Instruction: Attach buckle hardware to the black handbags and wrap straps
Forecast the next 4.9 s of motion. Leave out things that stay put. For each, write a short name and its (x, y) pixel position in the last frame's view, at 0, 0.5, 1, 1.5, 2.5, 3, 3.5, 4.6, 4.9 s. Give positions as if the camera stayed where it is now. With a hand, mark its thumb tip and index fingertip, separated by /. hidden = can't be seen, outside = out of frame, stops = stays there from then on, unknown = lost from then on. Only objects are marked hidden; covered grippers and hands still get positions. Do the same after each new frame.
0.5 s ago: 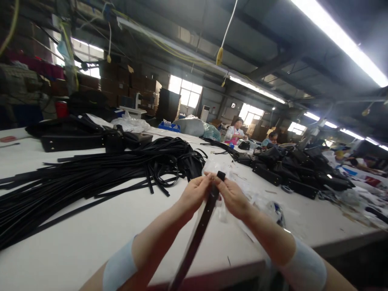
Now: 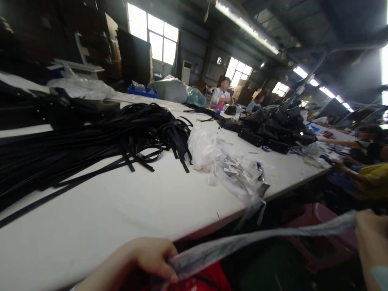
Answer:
black strap in clear plastic sleeve: (261, 237) (223, 251) (221, 250) (220, 217) (228, 229) (217, 228) (222, 225) (214, 210) (213, 202)
left hand: (178, 288)/(170, 290) (212, 268)/(206, 265) (225, 253)/(215, 264) (200, 195)/(200, 203) (227, 234)/(219, 248) (219, 205)/(220, 207) (225, 211)/(227, 232) (215, 212)/(209, 218) (208, 189)/(216, 213)

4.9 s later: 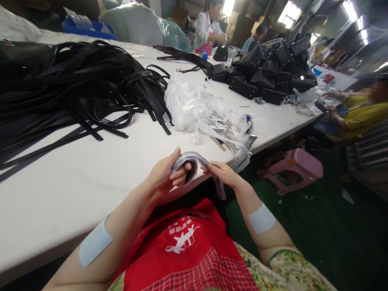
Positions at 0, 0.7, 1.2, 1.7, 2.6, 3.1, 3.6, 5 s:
black strap in clear plastic sleeve: (191, 160) (186, 168) (183, 175) (181, 190) (189, 215) (186, 216) (178, 220) (174, 225)
white paper strip: hidden hidden hidden hidden hidden hidden (196, 199) (177, 207)
left hand: (181, 147)/(191, 170) (191, 174)/(185, 178) (178, 155)/(189, 173) (186, 174)/(185, 172) (191, 199)/(194, 198) (189, 197)/(191, 205) (183, 196)/(187, 203) (176, 210)/(173, 216)
right hand: (208, 165)/(204, 172) (208, 172)/(201, 186) (192, 173)/(185, 178) (182, 191)/(183, 186) (192, 194)/(194, 195) (221, 146)/(218, 147) (200, 197)/(203, 199) (172, 204)/(177, 213)

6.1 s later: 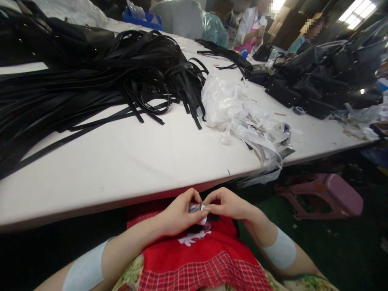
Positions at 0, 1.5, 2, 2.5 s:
black strap in clear plastic sleeve: (198, 217) hidden hidden (221, 194)
white paper strip: (203, 213) hidden hidden (219, 194)
right hand: (204, 210)/(201, 213) (295, 140)/(289, 140) (292, 144)/(290, 146) (283, 155)/(280, 161)

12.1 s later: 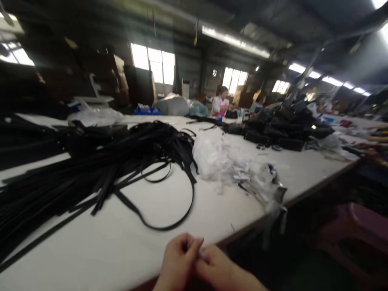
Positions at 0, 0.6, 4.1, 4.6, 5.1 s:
black strap: (161, 228) (161, 228) hidden hidden (231, 261)
clear plastic sleeve: (199, 253) (173, 244) hidden hidden (211, 253)
left hand: (204, 244)/(192, 261) (179, 242)/(173, 256) unknown
right hand: (185, 276)/(183, 280) (173, 255)/(168, 274) unknown

